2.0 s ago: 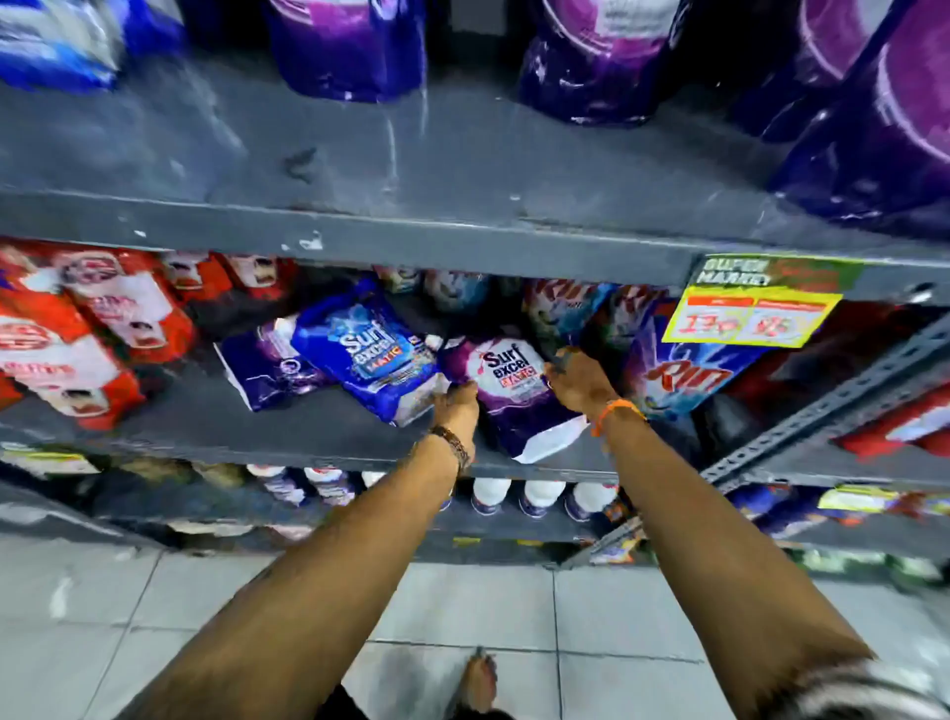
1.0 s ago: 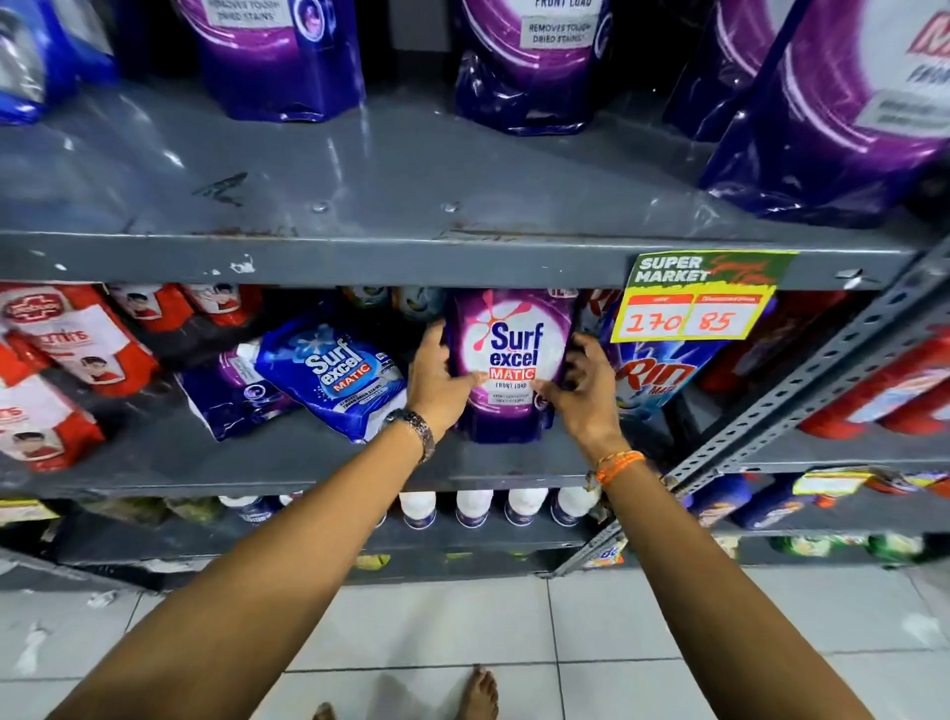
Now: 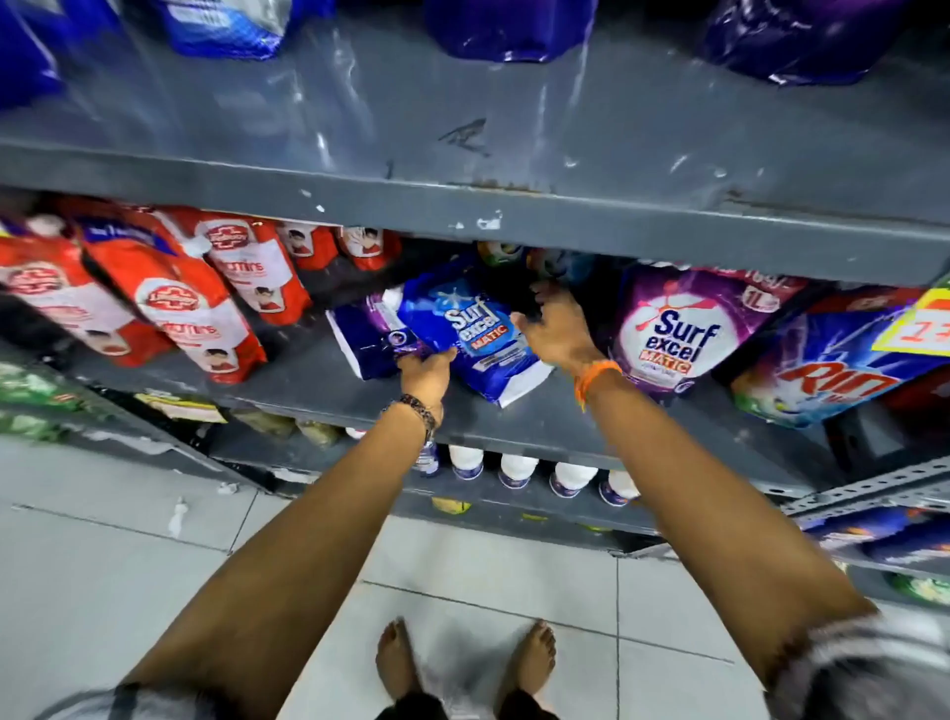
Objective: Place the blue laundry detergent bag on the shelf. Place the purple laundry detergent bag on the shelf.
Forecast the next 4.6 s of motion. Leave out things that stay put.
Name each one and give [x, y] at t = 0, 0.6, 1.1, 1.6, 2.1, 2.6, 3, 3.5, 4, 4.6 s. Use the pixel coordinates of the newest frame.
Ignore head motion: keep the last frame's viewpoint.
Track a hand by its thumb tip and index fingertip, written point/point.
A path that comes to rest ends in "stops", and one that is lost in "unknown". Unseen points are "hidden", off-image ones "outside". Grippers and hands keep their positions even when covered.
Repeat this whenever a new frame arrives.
purple Surf Excel detergent pouch: [680, 333] [680, 333] [680, 333] [680, 333] [680, 333] [680, 333] [680, 333] [680, 333] [680, 333] [620, 376]
blue Surf Excel detergent pouch: [475, 333] [482, 335] [526, 301] [533, 306] stops
purple Surf Excel detergent pouch: [374, 334] [374, 334] [374, 334] [414, 321] [392, 341] [358, 309] [347, 276] [359, 266] stops
left hand: [455, 349]/[431, 350] [477, 371]/[445, 336] [491, 322]/[462, 257] [447, 308]/[423, 263] [380, 354]/[380, 332] [357, 345]/[320, 290] [346, 309]/[299, 259] [372, 378]/[331, 327] [621, 409]/[588, 343] [586, 447]/[555, 374]
right hand: [518, 315]/[533, 293] [519, 353]/[533, 325] [555, 326]/[588, 292] [547, 368]/[576, 341] [425, 340]/[431, 342] [405, 322]/[433, 286] [397, 285]/[414, 253] [506, 366]/[505, 349] [692, 393]/[743, 346] [622, 428]/[639, 382]

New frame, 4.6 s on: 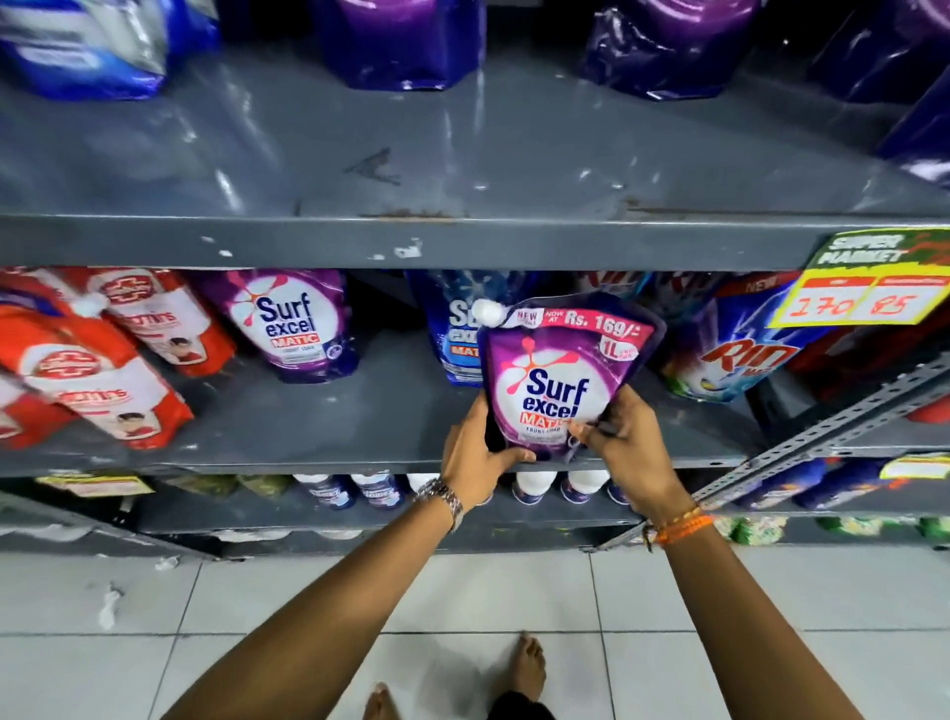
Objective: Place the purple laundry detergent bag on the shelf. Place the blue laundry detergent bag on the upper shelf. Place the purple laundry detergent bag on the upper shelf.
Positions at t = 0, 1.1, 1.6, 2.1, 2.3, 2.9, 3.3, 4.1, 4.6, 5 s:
purple Surf Excel detergent pouch: [560, 380] [268, 373] [268, 373] [268, 373] [268, 373] [268, 373] [268, 373] [268, 373] [272, 424] [200, 455]
blue Surf Excel detergent pouch: [460, 327] [460, 327] [474, 327] [452, 422] [403, 478] outside outside outside stops
left hand: [539, 454]/[499, 386] [315, 459]/[257, 422] [471, 377]/[422, 319] [446, 500]/[391, 397] [395, 582]/[315, 433] outside [20, 131]/outside [274, 457]/[214, 375] [275, 495]/[227, 428] [193, 633]/[130, 449]
right hand: [569, 429]/[578, 383] [438, 399]/[459, 356] [500, 356]/[502, 304] [476, 445]/[484, 399] [439, 503]/[448, 440] outside outside [309, 383]/[336, 348] [309, 422]/[308, 399] [291, 432]/[256, 398]

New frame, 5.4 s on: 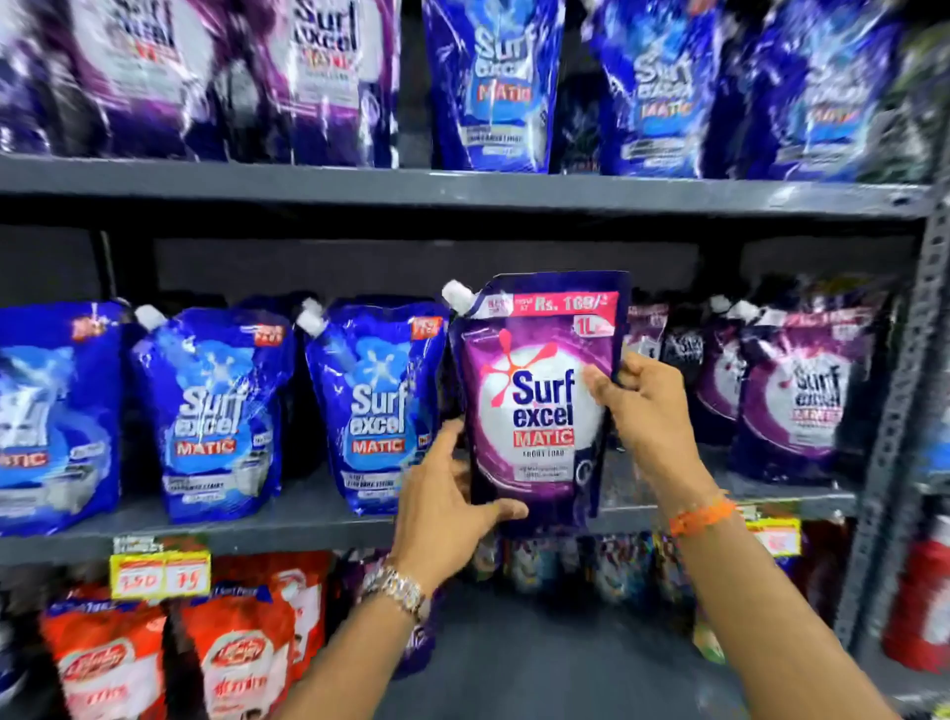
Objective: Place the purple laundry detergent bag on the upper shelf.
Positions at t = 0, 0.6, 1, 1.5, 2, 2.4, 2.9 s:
purple Surf Excel detergent pouch: [389, 609] [389, 609] [389, 609] [394, 607] [438, 672] [625, 622] [698, 389]
left hand: [529, 517]/[489, 425] [524, 495]/[468, 409] [404, 712]/[387, 648] [393, 663]/[349, 624] outside/[399, 698] outside/[554, 668] [686, 465]/[616, 417]
right hand: [585, 372]/[576, 368] [572, 373]/[577, 367] [567, 567]/[576, 567] [418, 616]/[429, 575] [470, 694]/[468, 656] [658, 643]/[658, 613] [722, 400]/[719, 381]

